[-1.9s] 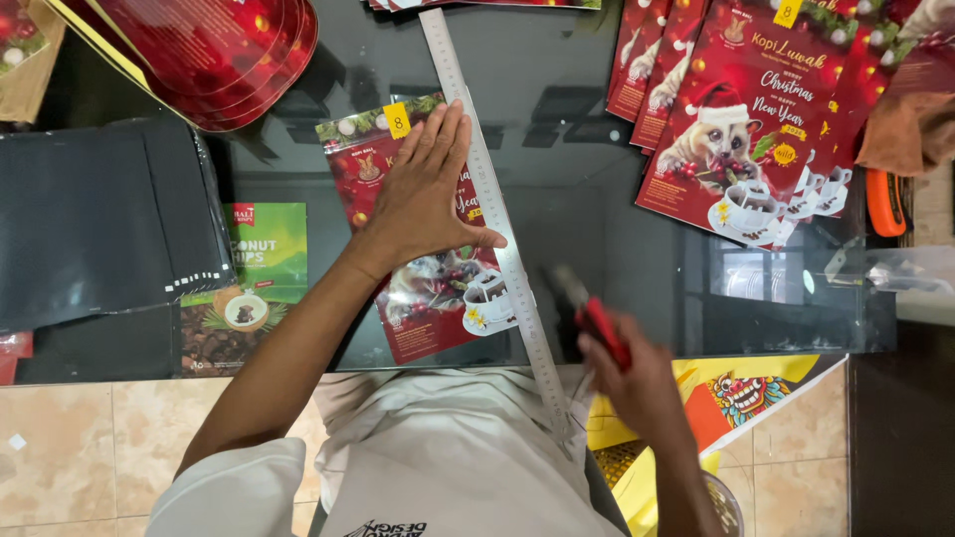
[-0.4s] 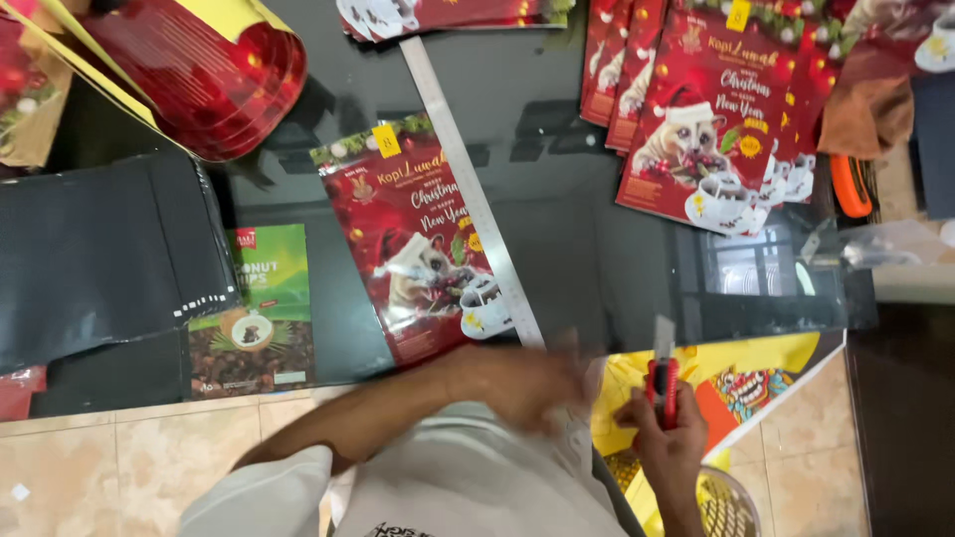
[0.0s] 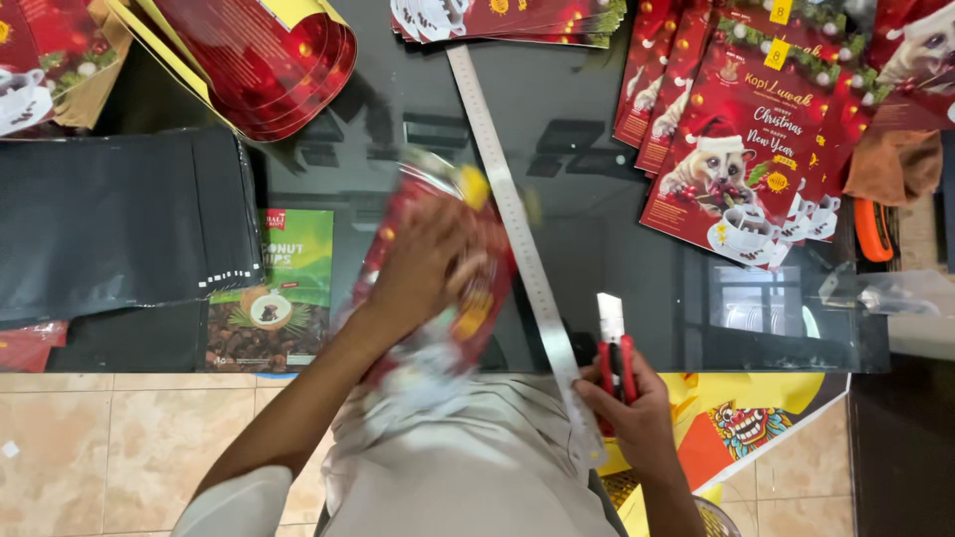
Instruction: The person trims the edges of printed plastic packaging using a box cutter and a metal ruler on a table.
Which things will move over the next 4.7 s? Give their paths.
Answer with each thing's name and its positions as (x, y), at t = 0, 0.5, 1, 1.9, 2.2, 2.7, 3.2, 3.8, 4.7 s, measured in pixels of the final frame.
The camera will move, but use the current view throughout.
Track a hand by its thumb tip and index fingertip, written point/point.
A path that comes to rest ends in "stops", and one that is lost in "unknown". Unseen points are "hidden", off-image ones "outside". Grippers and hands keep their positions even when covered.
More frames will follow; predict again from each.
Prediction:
red box cutter: (615, 355) (592, 364) (590, 366) (577, 249) (525, 200) (588, 416) (589, 380) (640, 341) (595, 369)
red Christmas coffee pouch: (428, 283) (403, 267) (409, 264) (402, 257) (400, 259) (395, 266) (396, 280) (425, 292) (448, 239)
left hand: (483, 258)/(467, 225) (519, 270)/(508, 190) (533, 279)/(511, 188) (532, 281)/(510, 190) (521, 281)/(508, 189) (523, 282)/(508, 194) (499, 382)/(499, 273) (356, 240)/(304, 182) (516, 229)/(496, 145)
right hand: (579, 389)/(592, 362) (563, 386)/(576, 365) (558, 387)/(575, 364) (567, 275)/(581, 226) (530, 231)/(527, 183) (588, 443)/(595, 400) (572, 395)/(579, 373) (601, 364)/(617, 351) (563, 384)/(579, 369)

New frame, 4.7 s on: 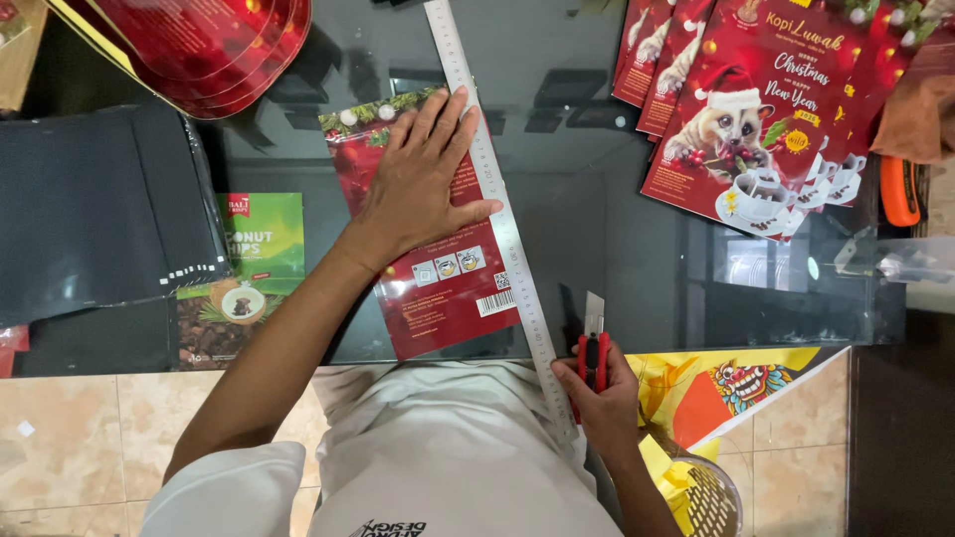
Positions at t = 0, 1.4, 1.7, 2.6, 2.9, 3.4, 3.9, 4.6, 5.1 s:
red box cutter: (592, 349) (598, 297) (498, 109) (617, 403) (656, 370) (667, 322) (669, 326) (677, 321) (673, 315)
long metal ruler: (501, 219) (499, 213) (497, 223) (507, 229) (505, 220) (563, 210) (581, 247) (559, 210) (571, 258)
red Christmas coffee pouch: (425, 224) (424, 223) (419, 226) (424, 227) (435, 227) (433, 328) (742, 35) (775, 89) (775, 89)
red Christmas coffee pouch: outside outside outside outside outside outside outside outside (411, 64)
left hand: (502, 206)/(477, 110) (509, 220)/(474, 102) (493, 216)/(475, 106) (510, 216)/(509, 161) (589, 455)/(612, 456) (490, 393)/(473, 378) outside outside (458, 179)/(453, 162)
right hand: (559, 366)/(575, 348) (575, 309)/(593, 281) (503, 136)/(500, 82) (604, 414)/(613, 379) (627, 383)/(635, 372) (639, 342)/(646, 332) (635, 341)/(641, 335) (637, 335)/(638, 327) (629, 342)/(641, 312)

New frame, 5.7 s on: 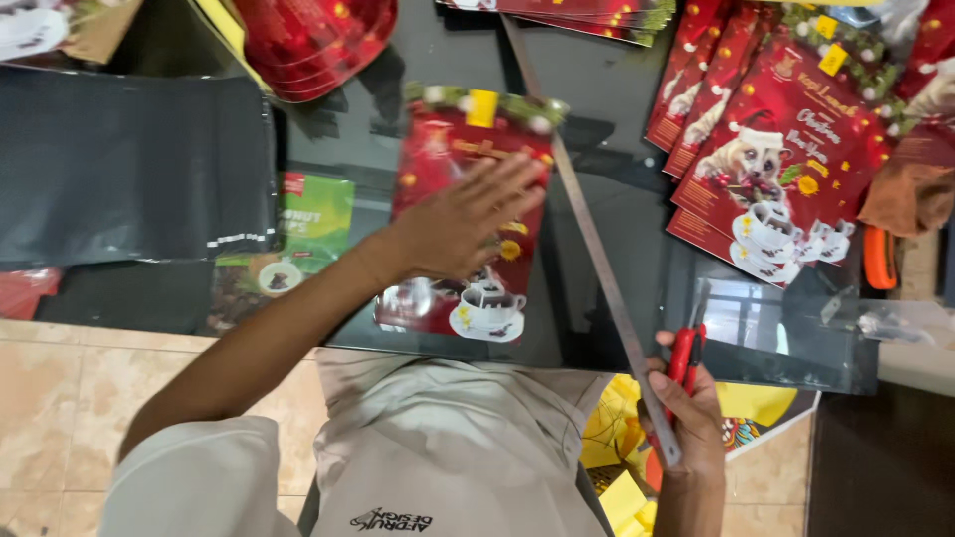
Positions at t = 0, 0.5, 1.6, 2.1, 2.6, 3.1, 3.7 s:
red box cutter: (686, 345) (597, 368) (600, 366) (600, 364) (619, 294) (528, 125) (582, 395)
long metal ruler: (591, 242) (530, 236) (537, 237) (537, 229) (532, 223) (534, 229) (531, 234)
left hand: (503, 254)/(544, 194) (498, 208)/(517, 147) (539, 240)/(518, 126) (538, 240)/(518, 127) (540, 239)/(521, 131) (525, 225)/(520, 126) (535, 239)/(519, 140)
right hand: (656, 379)/(662, 339) (567, 386)/(585, 350) (571, 380)/(584, 354) (571, 381)/(585, 353) (597, 316)/(610, 288) (534, 149)/(526, 106) (583, 425)/(588, 380)

